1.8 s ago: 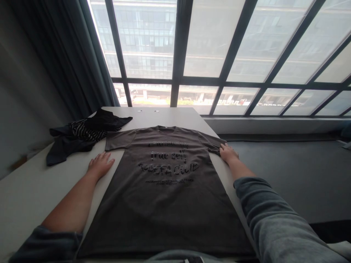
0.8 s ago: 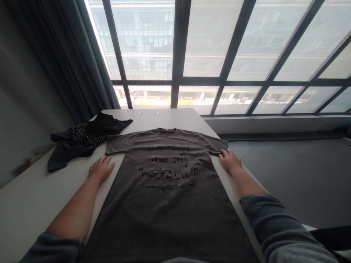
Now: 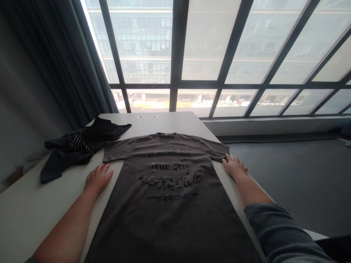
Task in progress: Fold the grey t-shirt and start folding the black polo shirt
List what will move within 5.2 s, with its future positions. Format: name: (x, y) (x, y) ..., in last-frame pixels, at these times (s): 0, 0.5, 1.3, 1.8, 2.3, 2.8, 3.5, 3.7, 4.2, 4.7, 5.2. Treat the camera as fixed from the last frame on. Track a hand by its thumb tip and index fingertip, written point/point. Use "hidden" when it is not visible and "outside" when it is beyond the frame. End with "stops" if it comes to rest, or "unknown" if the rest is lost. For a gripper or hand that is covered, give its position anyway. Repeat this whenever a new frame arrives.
left hand: (111, 170)/(108, 165) (110, 170)/(108, 165) (163, 137)/(162, 134) (156, 139)/(154, 135) (143, 140)/(139, 137) (132, 140)/(128, 137) (129, 141)/(125, 138) (123, 141)/(119, 140) (130, 143)/(129, 139) (127, 142)/(123, 139) (116, 144)/(114, 141)
right hand: (223, 157)/(227, 154) (225, 158)/(229, 155) (172, 138)/(173, 135) (172, 137)/(174, 133) (173, 137)/(176, 132) (174, 137)/(177, 132) (174, 136)/(178, 133) (174, 136)/(178, 133) (182, 136)/(183, 133) (201, 142)/(202, 139) (210, 144)/(209, 140)

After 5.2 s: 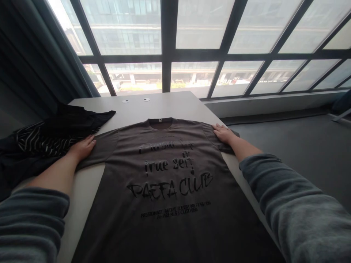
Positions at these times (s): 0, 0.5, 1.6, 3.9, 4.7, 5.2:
right hand: (214, 130)/(212, 125) (215, 129)/(214, 126) (235, 127)/(232, 124) (223, 134)/(222, 129) (124, 148)/(120, 139) (125, 134)/(128, 127)

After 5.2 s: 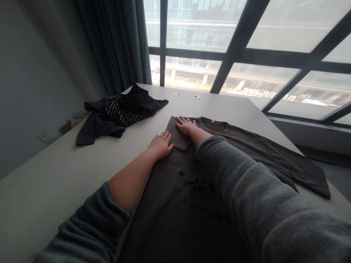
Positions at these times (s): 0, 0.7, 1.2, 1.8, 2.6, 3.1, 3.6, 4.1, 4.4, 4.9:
left hand: (174, 144)/(171, 134) (174, 144)/(171, 133) (174, 144)/(172, 134) (183, 154)/(181, 142) (183, 210)/(193, 187) (173, 224)/(185, 202) (170, 200)/(176, 180) (200, 215)/(207, 194) (199, 239)/(211, 215) outside
right hand: (175, 124)/(177, 118) (182, 122)/(188, 117) (188, 124)/(194, 119) (181, 132)/(179, 124) unknown

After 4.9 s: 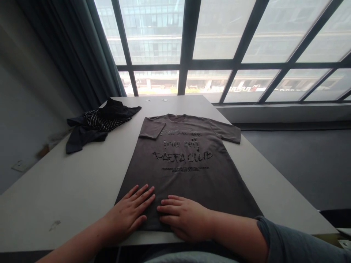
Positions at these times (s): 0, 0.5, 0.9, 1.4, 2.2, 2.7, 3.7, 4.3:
left hand: (145, 217)/(157, 198) (165, 172)/(169, 160) (162, 190)/(169, 174) (177, 160)/(176, 150) (190, 214)/(197, 191) (188, 244)/(203, 223) (178, 151)/(180, 144) (177, 144)/(176, 137)
right hand: (170, 233)/(157, 223) (171, 233)/(158, 223) (171, 232)/(161, 225) (181, 146)/(173, 142) (180, 146)/(174, 139) (180, 146)/(175, 138) (180, 146)/(175, 139) (189, 201)/(177, 178)

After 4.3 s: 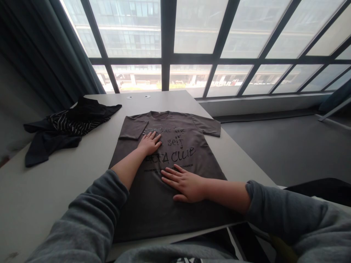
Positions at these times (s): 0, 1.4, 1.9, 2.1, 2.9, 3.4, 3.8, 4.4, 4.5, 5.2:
left hand: (161, 142)/(160, 135) (153, 211)/(165, 194) (170, 182)/(173, 168) (155, 191)/(159, 175) (122, 216)/(130, 195) (145, 178)/(149, 165) (164, 154)/(165, 145) stops
right hand: (172, 201)/(160, 179) (197, 153)/(197, 142) (184, 174)/(185, 160) (195, 173)/(197, 159) (199, 175)/(202, 160) (177, 157)/(179, 143) (180, 141)/(182, 134) (163, 138)/(162, 130) (164, 137)/(162, 130) (168, 122)/(170, 117)

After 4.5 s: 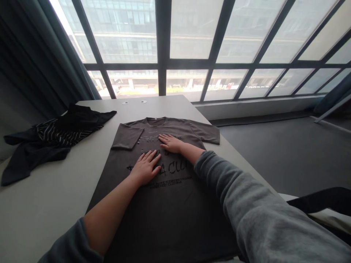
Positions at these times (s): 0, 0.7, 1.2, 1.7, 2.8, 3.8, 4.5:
right hand: (160, 146)/(158, 138) (165, 129)/(167, 124) (167, 123)/(170, 119) (167, 121)/(169, 118) (124, 129)/(126, 125) (136, 124)/(141, 121) (189, 127)/(191, 123)

